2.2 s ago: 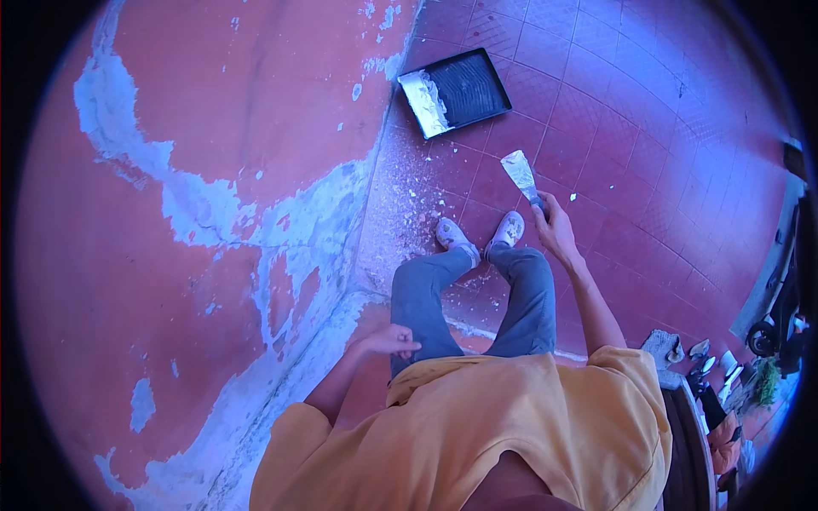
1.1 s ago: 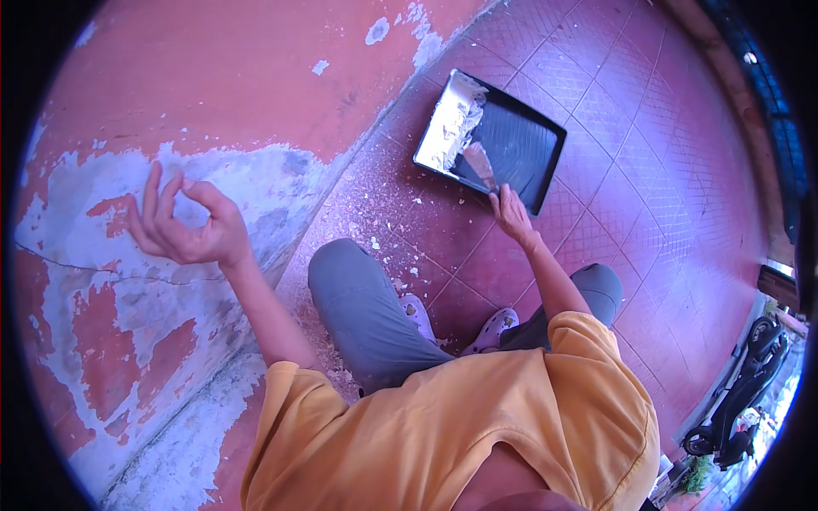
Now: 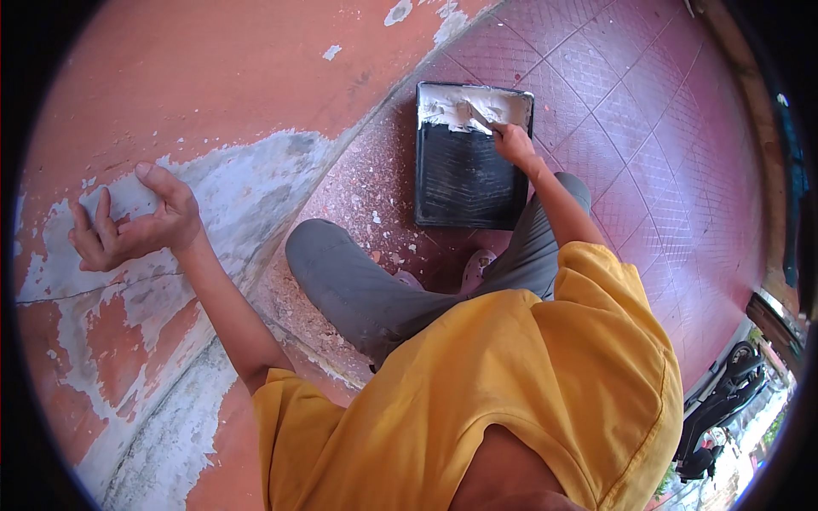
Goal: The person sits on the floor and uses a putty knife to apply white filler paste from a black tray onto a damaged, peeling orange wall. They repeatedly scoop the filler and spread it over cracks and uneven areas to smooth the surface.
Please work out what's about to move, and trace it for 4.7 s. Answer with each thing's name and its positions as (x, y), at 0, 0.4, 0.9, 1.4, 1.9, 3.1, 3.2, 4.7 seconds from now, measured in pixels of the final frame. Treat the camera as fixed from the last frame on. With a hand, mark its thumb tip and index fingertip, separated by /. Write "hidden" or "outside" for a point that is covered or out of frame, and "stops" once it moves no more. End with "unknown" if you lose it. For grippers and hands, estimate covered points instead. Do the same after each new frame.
putty knife with black handle: (483, 120) (485, 119) (493, 116) (488, 118) (481, 128) (189, 27) hidden hidden
left hand: (146, 155)/(105, 189) (142, 148)/(106, 173) (145, 137)/(107, 160) (146, 154)/(112, 166) (149, 142)/(115, 156) (84, 298)/(72, 324) (82, 327)/(76, 348) (82, 313)/(70, 339)
right hand: (495, 134)/(490, 126) (497, 130)/(492, 125) (502, 125)/(499, 114) (516, 139)/(494, 119) (488, 148)/(488, 134) (267, 147)/(270, 6) unknown

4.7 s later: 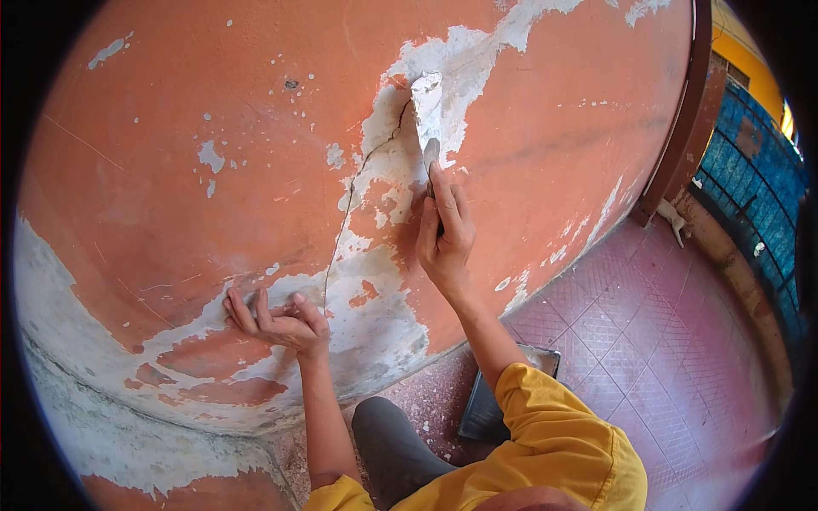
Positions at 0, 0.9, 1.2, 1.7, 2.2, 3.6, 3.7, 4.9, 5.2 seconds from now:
putty knife with black handle: (429, 141) (468, 141) (467, 138) (464, 141) (446, 173) (462, 157) (469, 163) (475, 152) (474, 147)
right hand: (430, 199)/(435, 163) (496, 194)/(487, 159) (492, 188)/(485, 155) (487, 193)/(479, 162) (492, 225)/(476, 189) (509, 219)/(480, 175) (522, 218)/(492, 176) (512, 218)/(494, 168) (507, 214)/(491, 168)

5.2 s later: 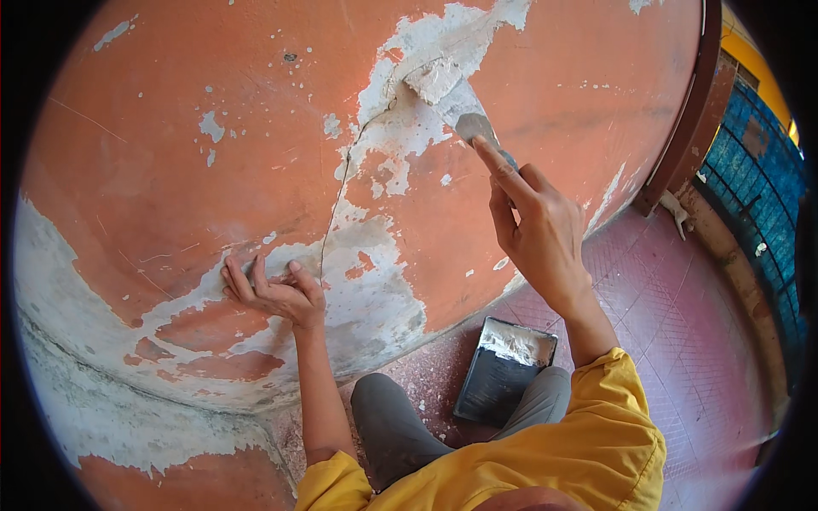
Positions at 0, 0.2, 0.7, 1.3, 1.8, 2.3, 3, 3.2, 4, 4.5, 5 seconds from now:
putty knife with black handle: (469, 120) (481, 124) (516, 116) (522, 107) (517, 81) (476, 77) (374, 170) (494, 75) (445, 172) (439, 145) (435, 143)
right hand: (502, 187)/(485, 141) (507, 191)/(495, 144) (538, 190)/(531, 143) (534, 155)/(533, 129) (559, 135)/(545, 98) (521, 123)/(538, 137) (447, 216)/(415, 151) (534, 126)/(528, 101) (449, 232)/(449, 191) (447, 191)/(444, 157) (444, 189)/(436, 161)

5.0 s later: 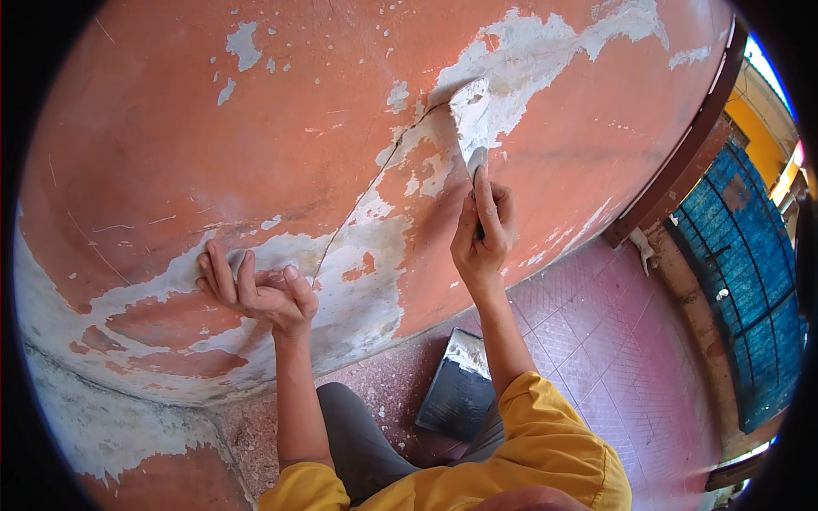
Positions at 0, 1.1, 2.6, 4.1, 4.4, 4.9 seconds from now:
putty knife with black handle: (476, 147) (526, 150) (531, 147) (528, 142) (526, 177) (565, 168)
right hand: (470, 198)/(477, 167) (555, 228)/(545, 177) (552, 241)/(548, 185) (547, 227)/(537, 170) (544, 244)/(537, 190) (592, 237)/(584, 190)

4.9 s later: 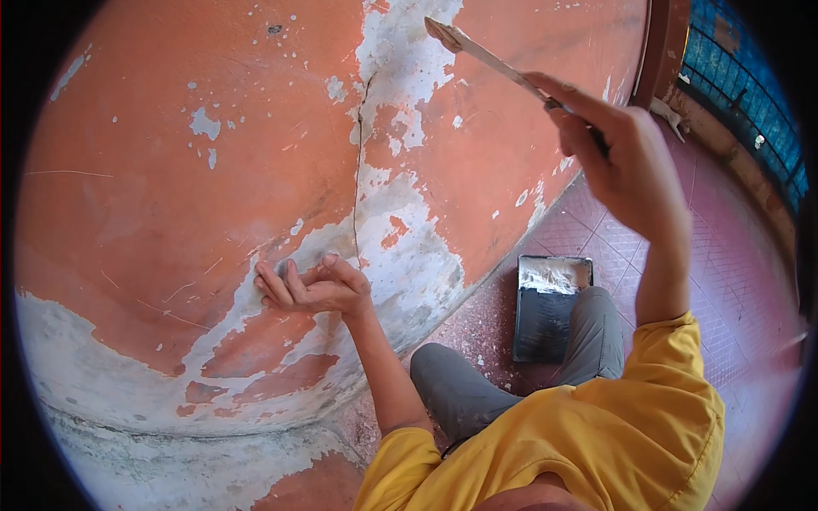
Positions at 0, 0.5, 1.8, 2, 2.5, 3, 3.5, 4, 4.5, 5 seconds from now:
putty knife with black handle: (501, 68) outside (418, 95) (434, 73) (409, 138) (466, 198) (577, 232) (527, 256) (522, 215) (457, 117)
left hand: (323, 256)/(291, 259) (329, 259)/(297, 260) (330, 266)/(297, 268) (329, 266)/(296, 270) (329, 266)/(295, 269) (325, 268)/(289, 267) (323, 274)/(273, 275) (373, 278)/(378, 284) (487, 329)/(484, 327) (493, 322)/(489, 323)
right hand: (559, 115)/(529, 78) (549, 19)/outside (490, 158)/(461, 111) (512, 133)/(468, 90) (500, 176)/(458, 127) (519, 225)/(490, 184) (592, 245)/(576, 228) (554, 258)/(527, 250) (545, 233)/(518, 214) (484, 170)/(473, 141)

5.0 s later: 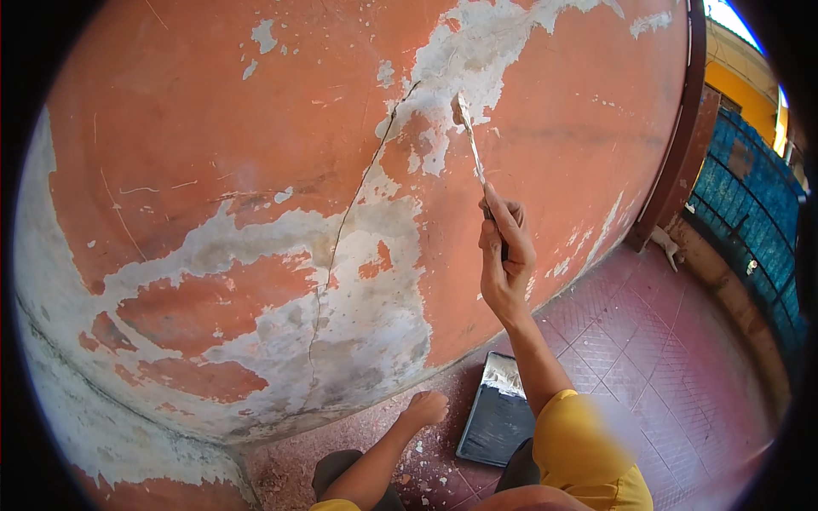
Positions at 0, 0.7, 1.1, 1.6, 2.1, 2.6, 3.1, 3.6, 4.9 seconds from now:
putty knife with black handle: (477, 162) (468, 133) (464, 134) (477, 131) (437, 176) (465, 161) (475, 144) (480, 129) (524, 115)
left hand: (444, 410)/(439, 410) (435, 410)/(431, 411) (430, 411)/(427, 412) (429, 412)/(426, 412) (427, 412)/(424, 412) (426, 412)/(423, 412) (427, 412)/(423, 412) (425, 413)/(422, 413) (457, 419)/(451, 415)
right hand: (487, 225)/(486, 189) (485, 185)/(473, 158) (486, 189)/(468, 160) (504, 191)/(485, 159) (478, 224)/(457, 193) (495, 219)/(472, 185) (506, 211)/(479, 174) (510, 182)/(488, 153) (572, 150)/(542, 102)

